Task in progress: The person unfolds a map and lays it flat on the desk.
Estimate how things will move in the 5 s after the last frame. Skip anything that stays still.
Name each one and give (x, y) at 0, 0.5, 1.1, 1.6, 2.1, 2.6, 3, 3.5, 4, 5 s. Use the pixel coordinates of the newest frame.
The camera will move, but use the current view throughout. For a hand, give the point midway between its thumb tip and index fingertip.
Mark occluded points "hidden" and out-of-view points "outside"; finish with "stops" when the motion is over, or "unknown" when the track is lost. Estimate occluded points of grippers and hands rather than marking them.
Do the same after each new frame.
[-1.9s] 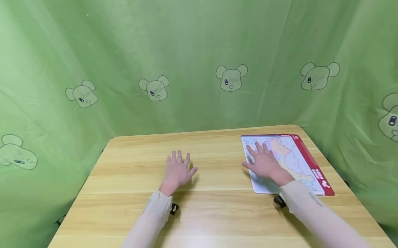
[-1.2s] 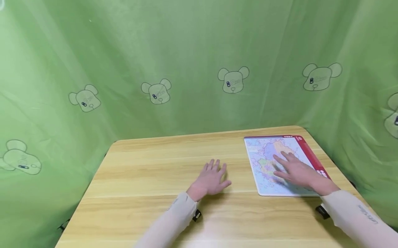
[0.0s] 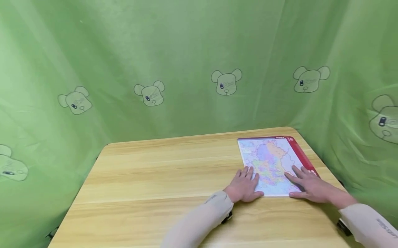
red-bordered map of China: (278, 165) (276, 166) (264, 164) (260, 164) (243, 163) (232, 162) (225, 161) (217, 161) (209, 161) (205, 161)
left hand: (270, 182) (268, 184) (258, 183) (251, 182) (236, 181) unknown
right hand: (294, 182) (292, 184) (282, 182) (279, 182) (276, 178) (266, 176) (259, 176) unknown

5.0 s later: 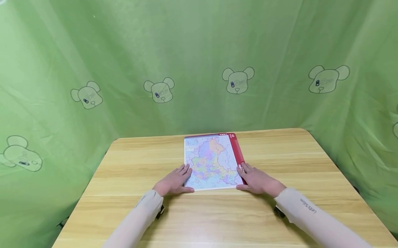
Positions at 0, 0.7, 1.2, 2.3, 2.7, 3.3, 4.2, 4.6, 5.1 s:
red-bordered map of China: (213, 161) (211, 161) (211, 162) (210, 167) (210, 168) (211, 168) stops
right hand: (246, 176) (246, 174) (247, 174) (251, 171) (253, 168) (253, 164) (253, 161) (251, 169) (248, 180)

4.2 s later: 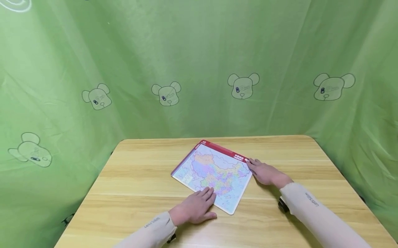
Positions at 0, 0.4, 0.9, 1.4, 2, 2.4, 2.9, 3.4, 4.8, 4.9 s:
left hand: (226, 202) (210, 182) (200, 175) (197, 174) (197, 177) stops
right hand: (257, 166) (255, 173) (251, 185) (249, 189) (250, 187) (250, 186) (251, 184) (252, 181) (253, 173) (252, 172)

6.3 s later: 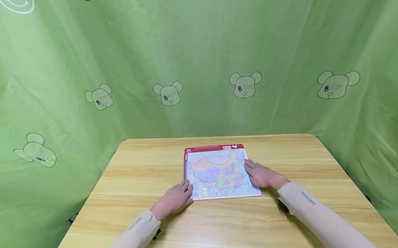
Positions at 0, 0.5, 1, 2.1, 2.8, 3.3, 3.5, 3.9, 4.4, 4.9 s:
left hand: (203, 191) (204, 188) (200, 173) (201, 174) (200, 177) (201, 181) (202, 183) (202, 184) unknown
right hand: (254, 168) (255, 170) (258, 182) (261, 186) (260, 183) (260, 180) (260, 179) (260, 175) stops

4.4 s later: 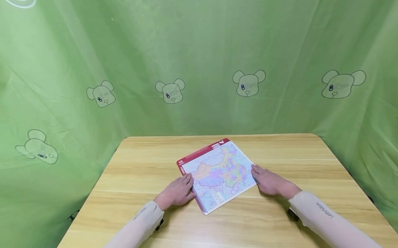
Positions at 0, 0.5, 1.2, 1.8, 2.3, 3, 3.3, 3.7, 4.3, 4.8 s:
right hand: (263, 174) (263, 173) (263, 171) (264, 170) (255, 185) (247, 197) (249, 195) (251, 190) (253, 186) (254, 184)

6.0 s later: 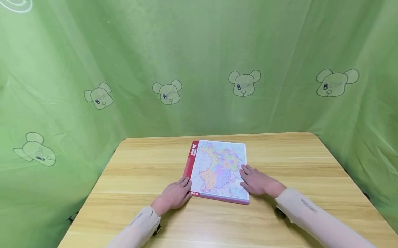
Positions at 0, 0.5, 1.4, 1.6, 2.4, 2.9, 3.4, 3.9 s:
red-bordered map of China: (216, 170) (212, 169) (207, 167) stops
left hand: (202, 186) (198, 187) (194, 185) stops

